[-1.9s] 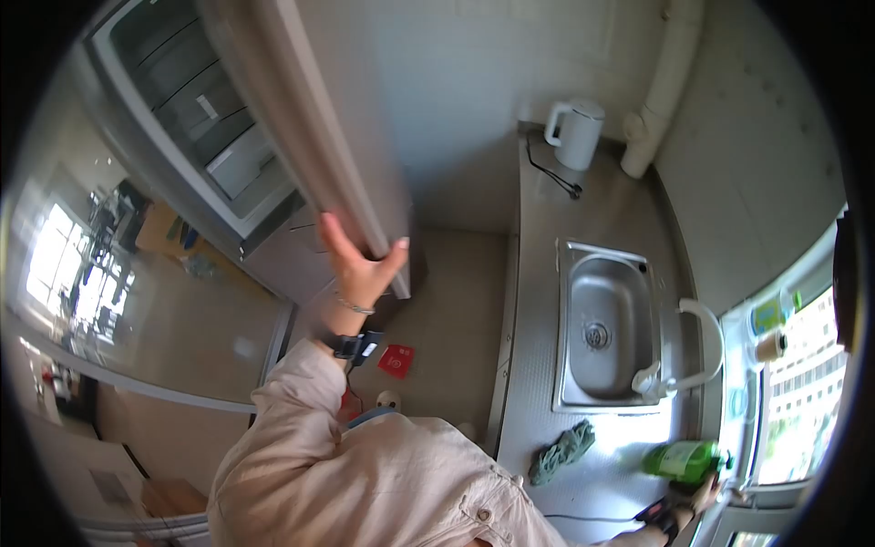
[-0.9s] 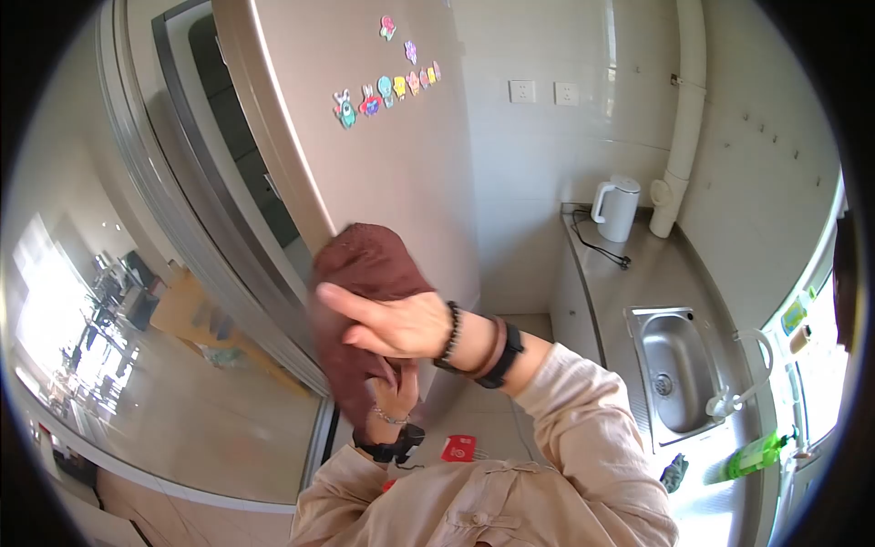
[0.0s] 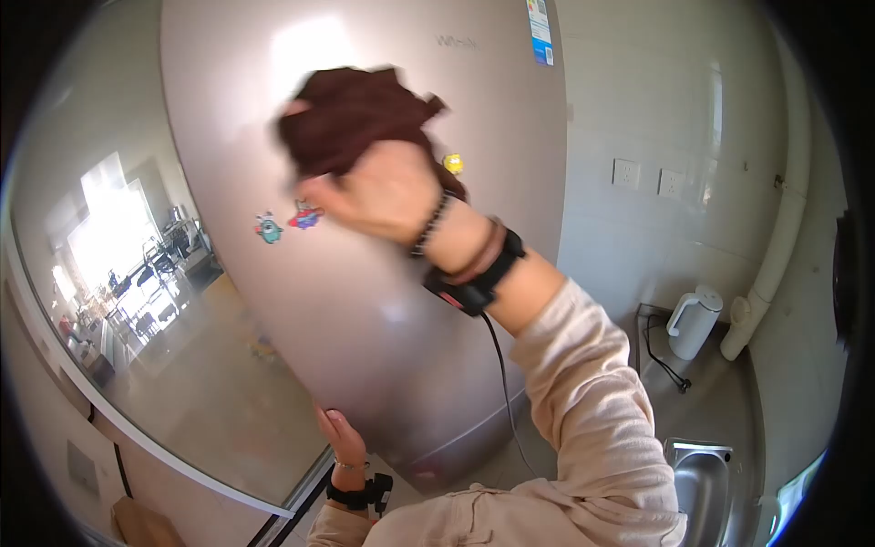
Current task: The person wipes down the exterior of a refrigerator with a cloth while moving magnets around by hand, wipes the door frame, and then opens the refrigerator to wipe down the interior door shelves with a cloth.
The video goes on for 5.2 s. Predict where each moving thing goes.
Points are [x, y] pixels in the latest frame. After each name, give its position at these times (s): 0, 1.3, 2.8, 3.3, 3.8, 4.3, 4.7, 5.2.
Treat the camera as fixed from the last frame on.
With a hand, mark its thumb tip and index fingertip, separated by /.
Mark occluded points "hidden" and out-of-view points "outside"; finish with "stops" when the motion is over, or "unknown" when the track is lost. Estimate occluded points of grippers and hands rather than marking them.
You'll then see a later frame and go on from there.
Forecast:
pinkish metallic refrigerator door: [390, 219] [401, 242] stops
dark brown cloth: [358, 123] [507, 155] [518, 234] [512, 239] stops
pink and teal snail magnet: [309, 173] [309, 173] [309, 173] [309, 173] [312, 181] [320, 183] [357, 310] [361, 314]
left hand: [329, 410]/[315, 391] [339, 399]/[327, 394] [505, 223]/[512, 211] [279, 248]/[271, 243] [301, 187]/[291, 181] [321, 190]/[310, 180] [354, 316]/[348, 302] [354, 318]/[354, 311]
right hand: [325, 162]/[326, 109] [506, 117]/[513, 105] [483, 233]/[502, 185] [484, 235]/[502, 188] [500, 214]/[503, 227] [499, 218]/[503, 222] [495, 233]/[508, 194] [503, 224]/[510, 197]

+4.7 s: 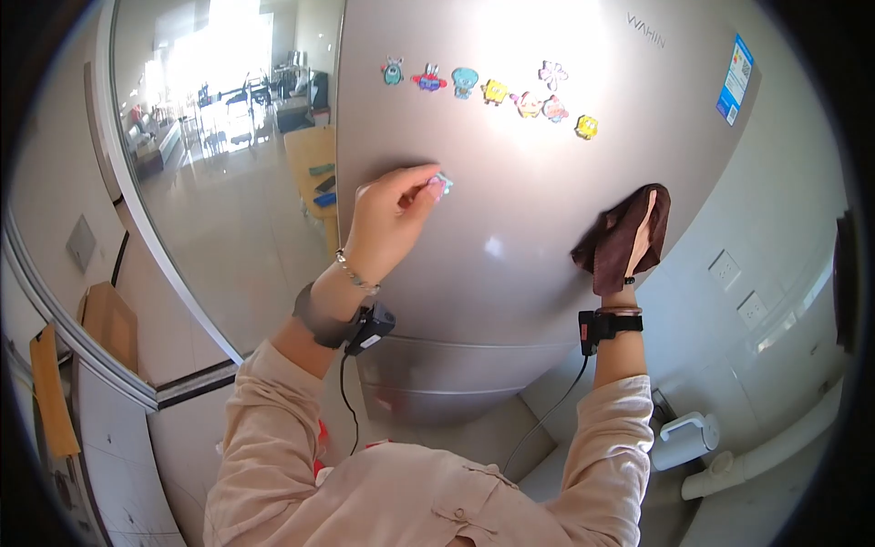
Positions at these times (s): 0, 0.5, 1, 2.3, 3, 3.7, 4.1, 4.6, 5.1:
dark brown cloth: [625, 238] [625, 239] [452, 228] [588, 258] [654, 222] [641, 186] [630, 251] [616, 256] [404, 177]
pink and teal snail magnet: [442, 183] [444, 190] [359, 176] [299, 231] [346, 227] [339, 222] [333, 212] [335, 216] [258, 261]
left hand: [435, 187]/[437, 169] [433, 190]/[438, 182] [357, 187]/[356, 168] [295, 232]/[295, 220] [334, 235]/[331, 223] [328, 229]/[317, 217] [321, 214]/[313, 203] [319, 214]/[322, 198] [257, 261]/[260, 250]
right hand: [614, 215]/[650, 190] [627, 214]/[650, 194] [441, 234]/[446, 197] [561, 243]/[578, 225] [642, 208]/[657, 197] [630, 184]/[644, 148] [622, 250]/[645, 238] [597, 248]/[596, 247] [358, 201]/[377, 156]

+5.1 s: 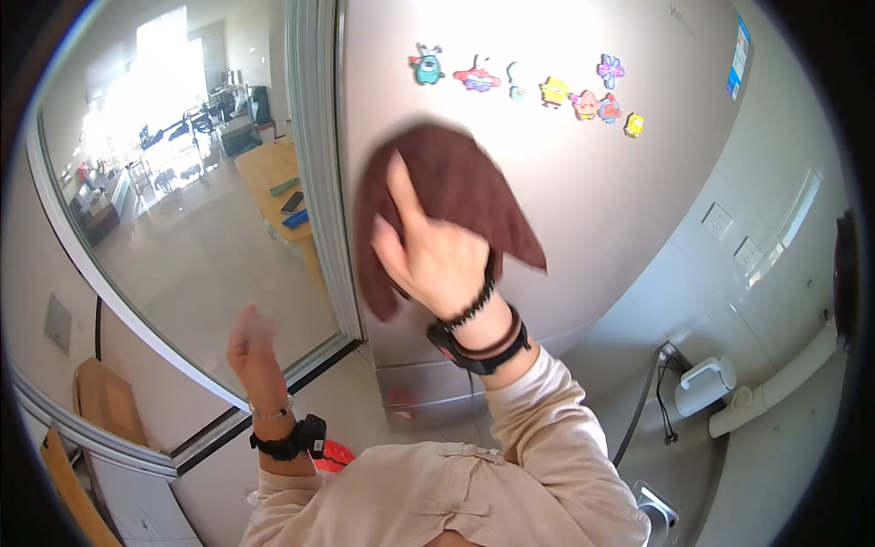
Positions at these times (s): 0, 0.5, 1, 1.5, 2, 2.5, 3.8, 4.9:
dark brown cloth: [440, 198] [419, 364] [460, 284] [603, 299] [682, 191] [702, 82] [720, 104] [653, 236]
pink and teal snail magnet: [261, 324] [268, 332] [322, 304] [300, 327] [311, 327] [294, 329] [274, 336] [310, 329]
left hand: [260, 323]/[258, 308] [261, 331]/[263, 317] [315, 306]/[318, 290] [293, 324]/[291, 309] [304, 325]/[295, 311] [288, 329]/[279, 315] [264, 336]/[268, 340] [301, 329]/[293, 315]
right hand: [387, 236]/[400, 176] [404, 381]/[410, 361] [418, 299]/[430, 262] [624, 284]/[626, 277] [670, 175]/[686, 158] [691, 57]/[700, 31] [726, 58]/[729, 56] [649, 218]/[670, 205]

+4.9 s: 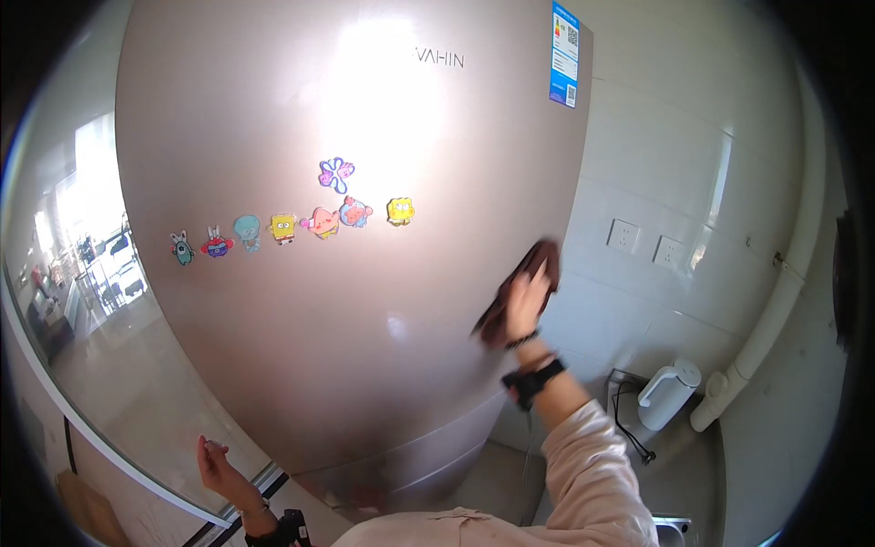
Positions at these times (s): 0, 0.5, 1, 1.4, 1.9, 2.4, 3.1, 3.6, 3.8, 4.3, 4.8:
dark brown cloth: [522, 291] [286, 340] [292, 440] [221, 357] [293, 422] [370, 452] [454, 410] [547, 251] [508, 343] [488, 477] [474, 482]
pink and teal snail magnet: [216, 446] [199, 456] [185, 457] [188, 451] [175, 459] [198, 455] [252, 480] [268, 494] [285, 483] [472, 477] [451, 486]
left hand: [208, 446]/[202, 435] [194, 455]/[189, 443] [182, 457]/[178, 447] [186, 451]/[183, 441] [170, 458]/[169, 448] [195, 455]/[192, 444] [246, 481]/[237, 469] [264, 495]/[255, 484] [282, 484]/[272, 471] [462, 471]/[448, 441] [444, 478]/[441, 457]
right hand: [511, 275]/[536, 251] [247, 377]/[236, 330] [266, 457]/[246, 432] [198, 379]/[189, 343] [271, 437]/[260, 412] [353, 456]/[361, 443] [441, 404]/[453, 381] [536, 234]/[559, 221] [504, 332]/[522, 316] [476, 450]/[477, 438] [486, 460]/[479, 448]

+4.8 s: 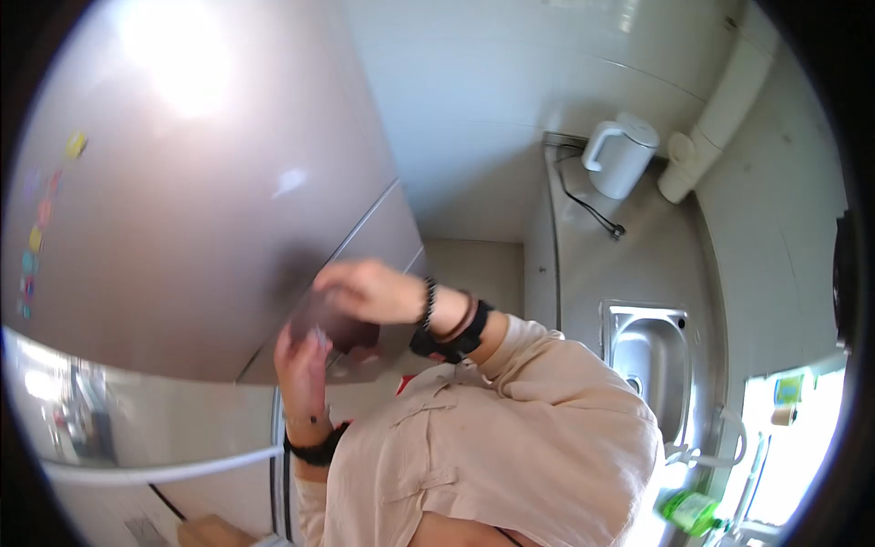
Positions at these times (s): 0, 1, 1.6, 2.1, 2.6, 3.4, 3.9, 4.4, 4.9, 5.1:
dark brown cloth: [342, 325] [250, 288] [262, 290] [253, 280] [226, 286] [217, 293] [158, 231] [103, 353] [106, 349] [103, 346]
pink and teal snail magnet: [320, 338] [268, 119] [240, 3] stops
pink cartoon magnet with blue trim: hidden [251, 298] [253, 301] [235, 287] [230, 286] [183, 224] [174, 54] [163, 55] stops
yellow SpongeBob magnet: [77, 144] [77, 144] [77, 144] [77, 144] [77, 144] [77, 144] [77, 144] [72, 151] [156, 83] [262, 35]
left hand: [311, 332]/[305, 306] [244, 297]/[228, 284] [246, 301]/[233, 287] [229, 285]/[223, 273] [228, 292]/[217, 275] [199, 301]/[190, 286] [199, 218]/[183, 189] [122, 299]/[97, 287] [125, 320]/[120, 313] [119, 327]/[106, 338]
right hand: [331, 297]/[319, 286] [281, 122]/[275, 132] [260, 2]/[258, 13] [252, 290]/[226, 271] [252, 285]/[229, 275] [216, 215]/[192, 210] [177, 80]/[179, 43] [94, 139]/[87, 127] [170, 76]/[173, 66] [275, 27]/[279, 22]

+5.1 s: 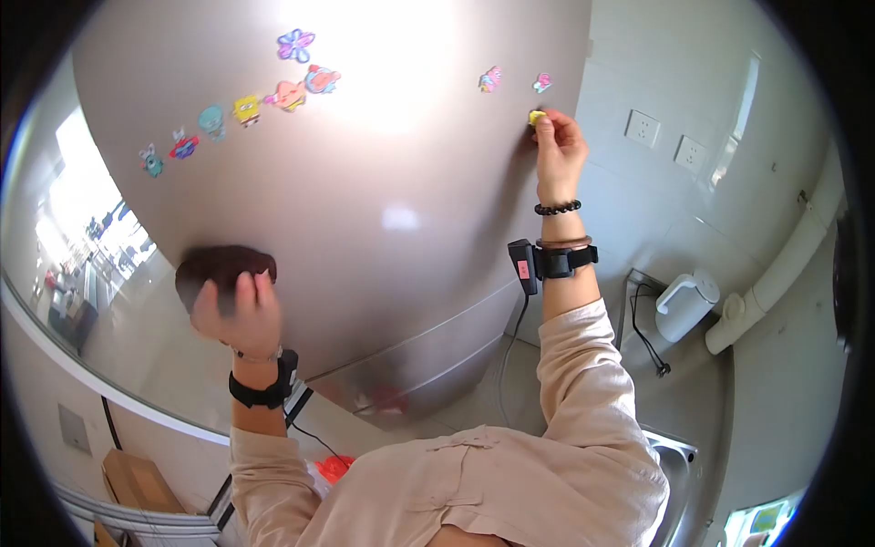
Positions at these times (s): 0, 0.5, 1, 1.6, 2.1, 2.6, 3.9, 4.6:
dark brown cloth: [226, 276] [325, 226] [353, 183] [305, 251] [307, 241] [369, 96] [368, 232] [402, 271]
coral and blue cartoon magnet: [321, 79] [321, 79] [321, 79] [321, 79] [429, 129] [482, 137] stops
purple flower magnet: [295, 45] [295, 45] [295, 45] [295, 45] [295, 45] [295, 45] [296, 43] [496, 39]
left hand: [255, 270]/[240, 272] [366, 204]/[383, 169] [384, 158]/[394, 137] [321, 264]/[330, 247] [307, 239]/[312, 220] [385, 77]/[398, 68] [292, 57]/[279, 40] [474, 44]/[469, 35]
right hand: [542, 115]/[542, 112] [537, 121]/[537, 122] [544, 174]/[542, 173] [365, 87]/[367, 65] [439, 132]/[445, 129] [501, 155]/[505, 151] [353, 239]/[336, 206] [353, 230]/[348, 213]

